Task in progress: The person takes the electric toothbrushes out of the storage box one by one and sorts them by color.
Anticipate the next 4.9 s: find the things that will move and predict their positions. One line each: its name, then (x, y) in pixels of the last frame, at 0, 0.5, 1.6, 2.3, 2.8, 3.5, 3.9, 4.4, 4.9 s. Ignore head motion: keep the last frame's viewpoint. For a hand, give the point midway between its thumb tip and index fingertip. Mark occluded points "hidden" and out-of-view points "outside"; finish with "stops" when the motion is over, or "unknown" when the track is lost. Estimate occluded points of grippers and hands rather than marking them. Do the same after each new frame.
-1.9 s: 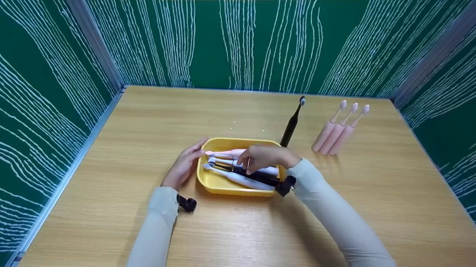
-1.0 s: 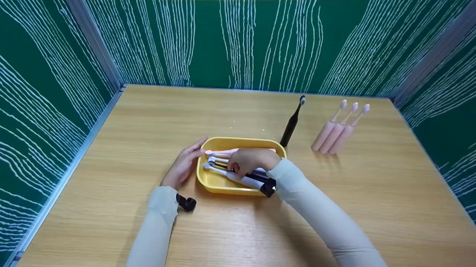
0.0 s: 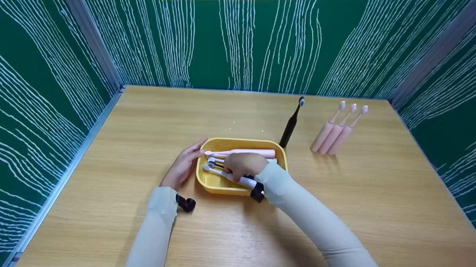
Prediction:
white electric toothbrush: (237, 179) (237, 179) (240, 177) (245, 172) (249, 167) (259, 156) (265, 148) (279, 141) (295, 133)
right hand: (246, 175) (245, 178) (243, 176) (246, 170) (251, 165) (262, 149) (271, 141) (287, 135) (307, 128)

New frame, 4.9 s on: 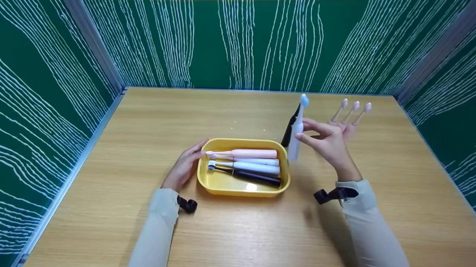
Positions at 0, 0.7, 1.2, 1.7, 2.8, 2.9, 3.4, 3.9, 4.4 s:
white electric toothbrush: (297, 133) (322, 128) (336, 128) (355, 129) (380, 133) (381, 134) (384, 137) stops
right hand: (308, 127) (335, 122) (349, 122) (368, 122) (393, 126) (394, 127) (399, 130) stops

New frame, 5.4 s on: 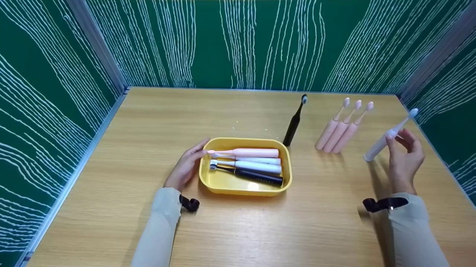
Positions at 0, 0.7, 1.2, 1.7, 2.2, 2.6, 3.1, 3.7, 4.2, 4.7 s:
right hand: (407, 129) (417, 129) (405, 128) (379, 124) (340, 125) (316, 128) (292, 130) (270, 137) (258, 146) (255, 148)

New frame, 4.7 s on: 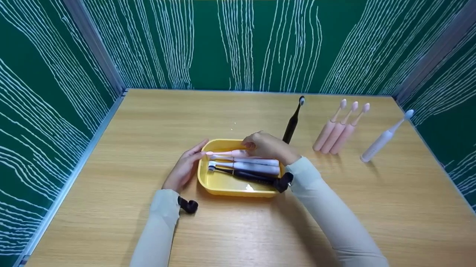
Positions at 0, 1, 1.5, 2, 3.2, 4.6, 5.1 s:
right hand: (253, 150) (257, 159) (259, 160) (259, 159) (260, 159) (258, 151) (260, 150)

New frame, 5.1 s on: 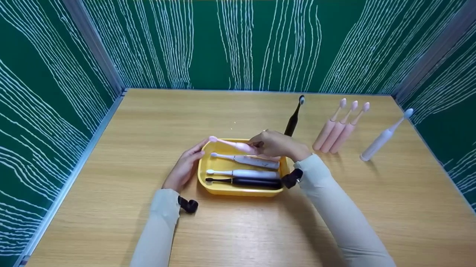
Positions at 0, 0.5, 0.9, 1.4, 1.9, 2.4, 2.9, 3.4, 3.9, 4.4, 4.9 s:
pink electric toothbrush: (246, 148) (251, 144) (257, 140) (269, 132) (283, 126) (296, 124) (309, 126) (317, 130) (321, 133) (322, 135) (324, 136)
right hand: (260, 149) (267, 145) (272, 141) (283, 134) (294, 128) (307, 127) (319, 131) (327, 135) (331, 137) stops

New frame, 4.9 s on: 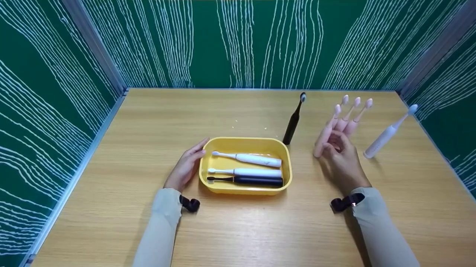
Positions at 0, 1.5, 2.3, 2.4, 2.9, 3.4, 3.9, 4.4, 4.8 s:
right hand: (334, 136) (347, 135) (342, 136) (339, 135) (320, 132) (302, 130) (286, 130) (270, 137) (263, 142)

